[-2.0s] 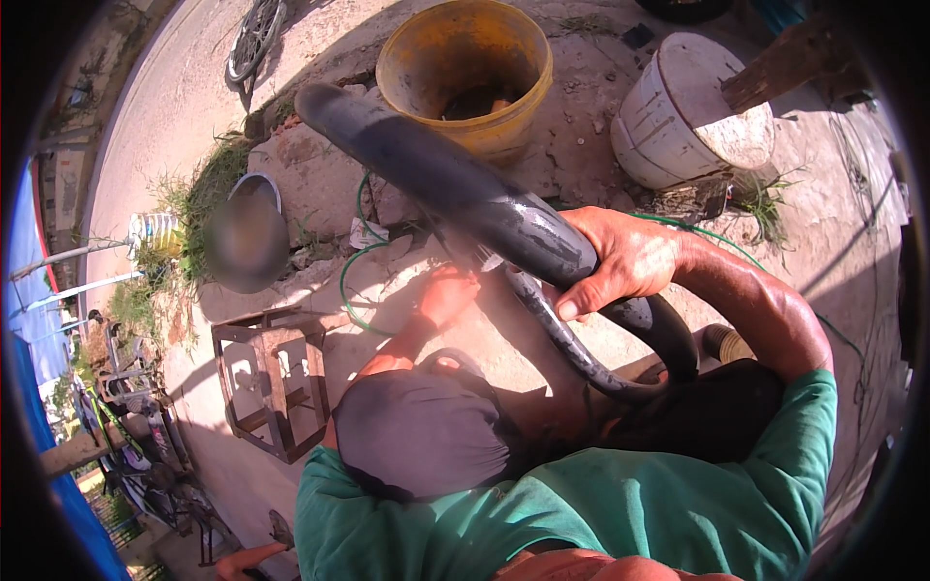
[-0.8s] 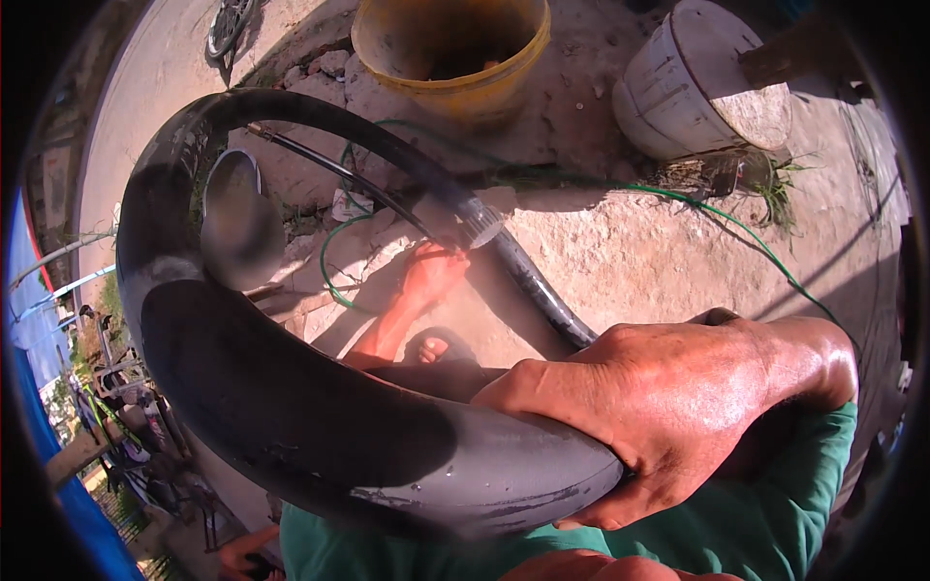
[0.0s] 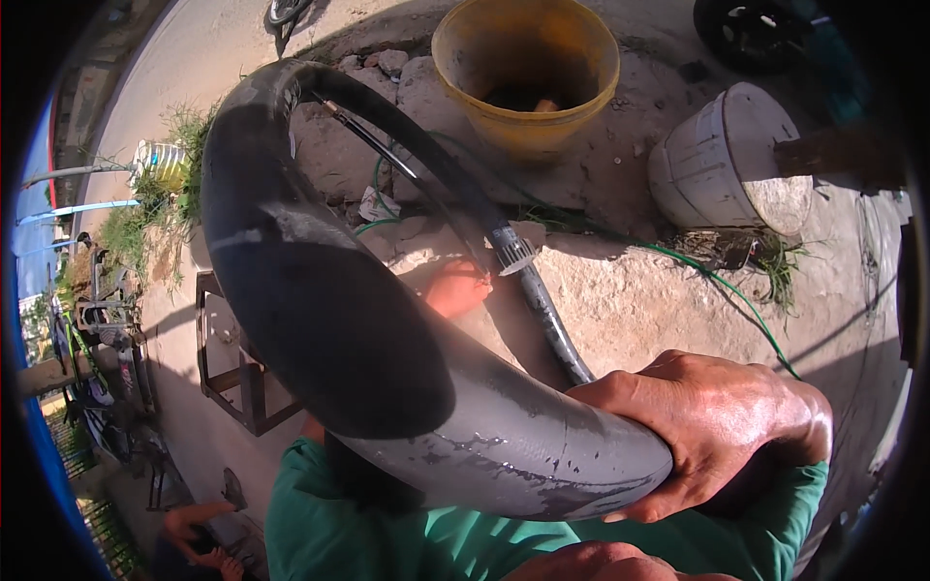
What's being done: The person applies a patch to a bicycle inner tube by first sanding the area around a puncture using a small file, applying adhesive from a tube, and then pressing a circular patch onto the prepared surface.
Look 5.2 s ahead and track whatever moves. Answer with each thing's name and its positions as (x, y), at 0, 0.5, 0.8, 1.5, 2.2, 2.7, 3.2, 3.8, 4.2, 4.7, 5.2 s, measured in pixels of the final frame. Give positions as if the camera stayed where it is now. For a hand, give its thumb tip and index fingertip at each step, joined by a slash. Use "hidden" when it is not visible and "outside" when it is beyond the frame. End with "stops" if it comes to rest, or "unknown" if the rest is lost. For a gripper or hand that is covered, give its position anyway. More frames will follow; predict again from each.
black rubber inner tube: (371, 356) (525, 229) (573, 211) (547, 147) (604, 258) (593, 268) (581, 273) (603, 218) (579, 188) (573, 184) (566, 185)
red-handled air inflator with gauge and hose: (494, 259) hidden hidden hidden (594, 327) stops
left hand: (490, 286)/(483, 279) (488, 287)/(488, 278) (480, 278)/(484, 266) (833, 311)/(837, 256) (848, 88)/(831, 74) unknown
right hand: (623, 520)/(570, 418) (653, 444)/(596, 320) (685, 409)/(614, 320) (667, 323)/(622, 323) (649, 375)/(587, 279) (650, 382)/(593, 319) (645, 389)/(582, 320) (669, 365)/(606, 287) (662, 359)/(596, 269) (656, 360)/(597, 269) (653, 359)/(597, 268)

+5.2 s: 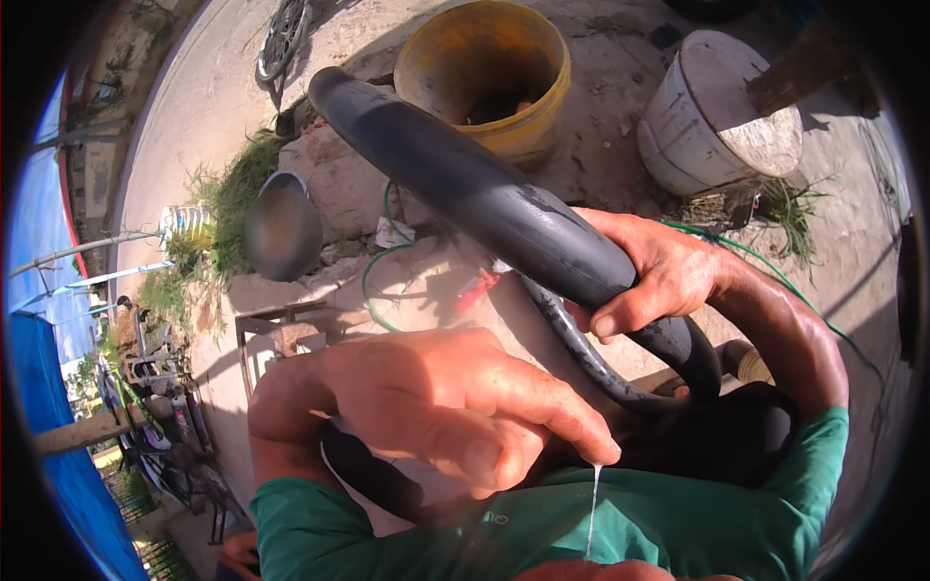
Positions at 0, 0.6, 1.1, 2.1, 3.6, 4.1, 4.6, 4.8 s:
black rubber inner tube: (480, 192) (490, 176) (500, 169) (510, 163) (505, 156) (504, 156) (533, 189) (414, 105)
left hand: (522, 485)/(590, 435) (512, 290)/(548, 240) (561, 351)/(548, 223) (515, 301)/(563, 221) (510, 293)/(549, 198) (505, 283)/(551, 198) (544, 278)/(470, 59) (723, 207)/(642, 21)
right hand: (596, 333)/(533, 256) (600, 326)/(545, 260) (602, 320)/(545, 250) (600, 302)/(550, 235) (605, 304)/(549, 234) (601, 299)/(551, 233) (598, 306)/(542, 231) (594, 306)/(550, 250)

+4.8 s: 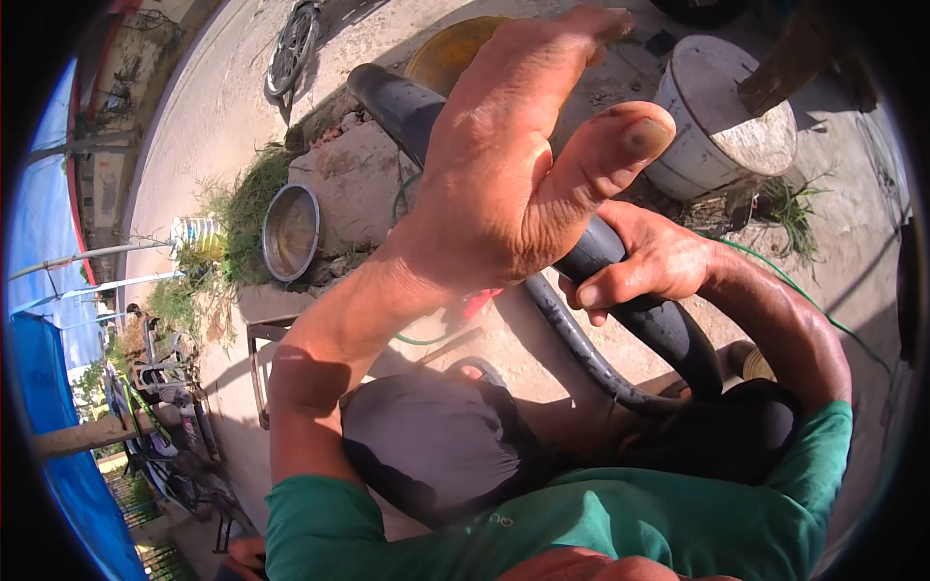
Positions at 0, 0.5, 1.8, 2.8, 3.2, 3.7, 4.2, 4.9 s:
black rubber inner tube: (414, 119) (451, 160) (449, 210) (463, 188) (475, 191) (470, 192) (470, 185) (481, 169)
left hand: (678, 184)/(608, 31) (703, 327)/(697, 182) (700, 416)/(722, 302) (651, 399)/(699, 310) (474, 365)/(455, 221) (488, 315)/(488, 226) (489, 310)/(492, 225) (514, 296)/(523, 224)
right hand: (585, 299)/(544, 249) (597, 337)/(583, 318) (600, 334)/(563, 291) (584, 329)/(529, 275) (585, 330)/(525, 272) (595, 343)/(526, 273) (588, 341)/(522, 268) (597, 283)/(533, 242)

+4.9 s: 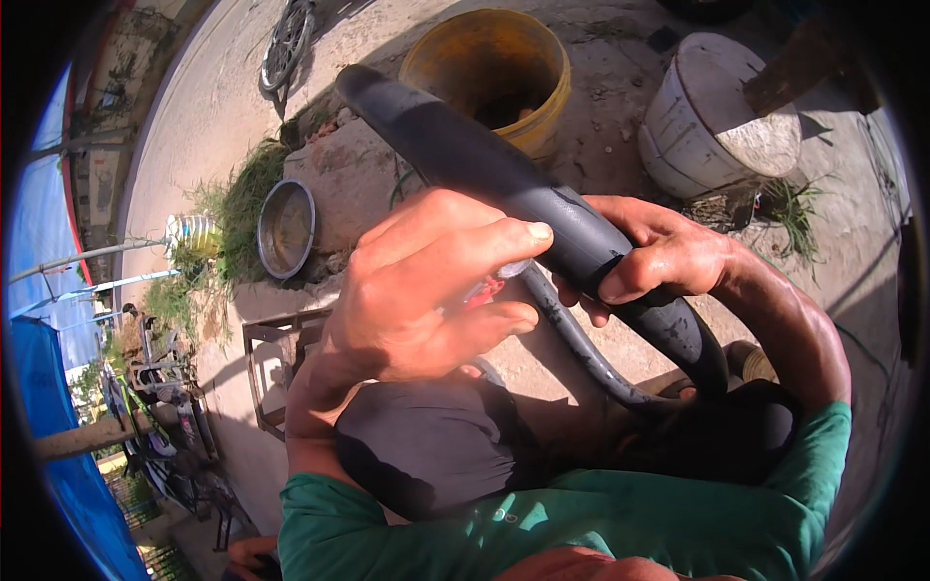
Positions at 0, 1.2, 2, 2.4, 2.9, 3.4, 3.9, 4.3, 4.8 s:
black rubber inner tube: (487, 171) (497, 157) (505, 164) (504, 158) (506, 147) (506, 154) (503, 161) (499, 152) (486, 139)
ridged file with wooden handle: hidden (452, 342) (415, 318) (310, 253) (510, 276) (532, 275) (544, 265) (532, 260) (500, 225)
left hand: (523, 309)/(535, 234) (436, 354)/(429, 346) (412, 356)/(403, 341) (331, 330)/(297, 281) (447, 382)/(443, 322) (468, 375)/(481, 310) (467, 354)/(500, 296) (446, 344)/(492, 287) (438, 345)/(454, 271)
right hand: (609, 296)/(540, 248) (593, 239)/(557, 230) (611, 256)/(552, 250) (617, 255)/(556, 251) (635, 255)/(558, 246) (616, 258)/(554, 250) (592, 263)/(547, 255) (594, 249)/(536, 237) (587, 242)/(546, 238)

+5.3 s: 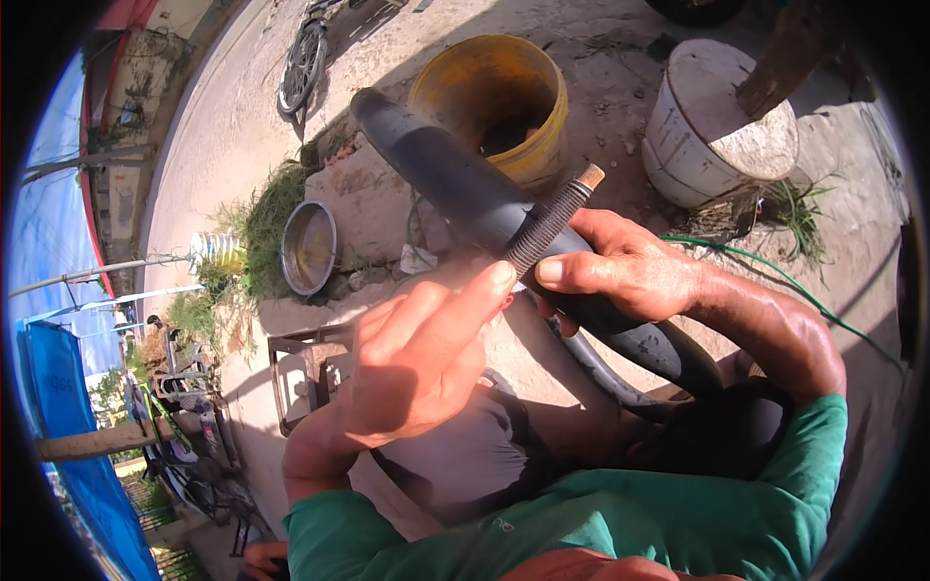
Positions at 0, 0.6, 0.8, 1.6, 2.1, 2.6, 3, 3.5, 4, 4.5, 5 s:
black rubber inner tube: (468, 192) (467, 187) (481, 176) (458, 196) (463, 190) (465, 191) (466, 189) (469, 189) (472, 182) (474, 174) (475, 173)
ridged file with wooden handle: (529, 244) (495, 247) (509, 274) (490, 253) (516, 243) (521, 242) (525, 240) (530, 243) (537, 246) (537, 238) (539, 234)
left hand: (464, 333)/(490, 278) (442, 337)/(449, 278) (448, 348)/(466, 297) (442, 332)/(452, 279) (451, 327)/(474, 270) (456, 320)/(477, 266) (458, 317)/(483, 263) (465, 320)/(489, 263) (471, 322)/(498, 271) (465, 318)/(496, 261) (474, 311)/(500, 257)
right hand: (537, 273)/(515, 270) (546, 267)/(526, 265) (553, 267)/(525, 248) (537, 276)/(520, 270) (538, 272)/(520, 269) (542, 275)/(523, 266) (544, 278)/(525, 267) (548, 283)/(526, 263) (547, 271)/(530, 258) stops

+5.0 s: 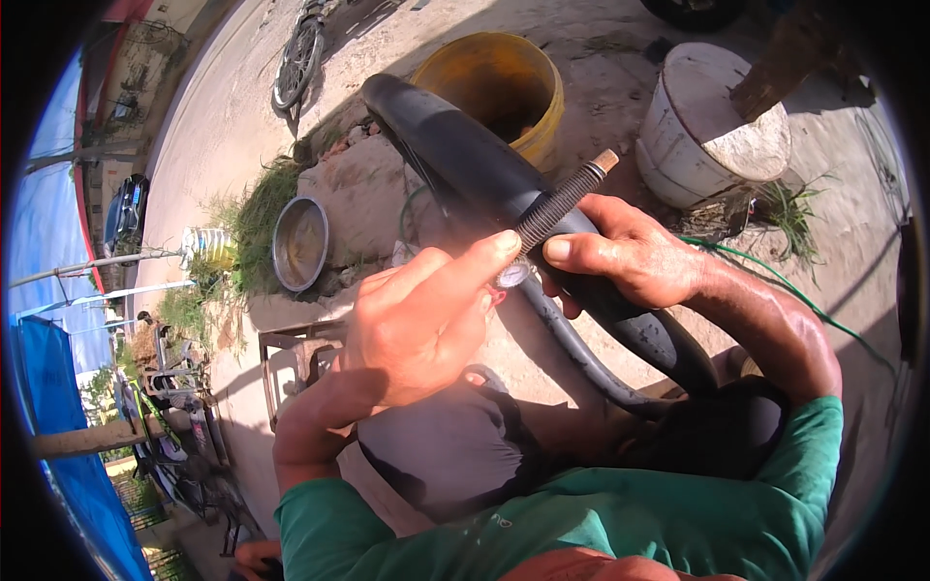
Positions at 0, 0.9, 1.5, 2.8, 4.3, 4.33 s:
black rubber inner tube: (477, 163) (471, 172) (465, 167) (565, 193) (536, 109) (536, 111)
red-handled air inflator with gauge and hose: (503, 285) (503, 285) (503, 285) (493, 288) (465, 291) (468, 289)
ridged file with wooden handle: (539, 222) (538, 230) (502, 197) (447, 354) hidden hidden
left hand: (472, 300)/(501, 244) (461, 307)/(490, 250) (439, 279)/(450, 220) (485, 322)/(482, 315) (476, 319)/(467, 310) (480, 317)/(471, 308)
right hand: (550, 250)/(522, 245) (545, 256)/(523, 247) (545, 255)/(528, 233) (569, 226)/(570, 205) (616, 154)/(607, 140) (619, 157)/(608, 143)

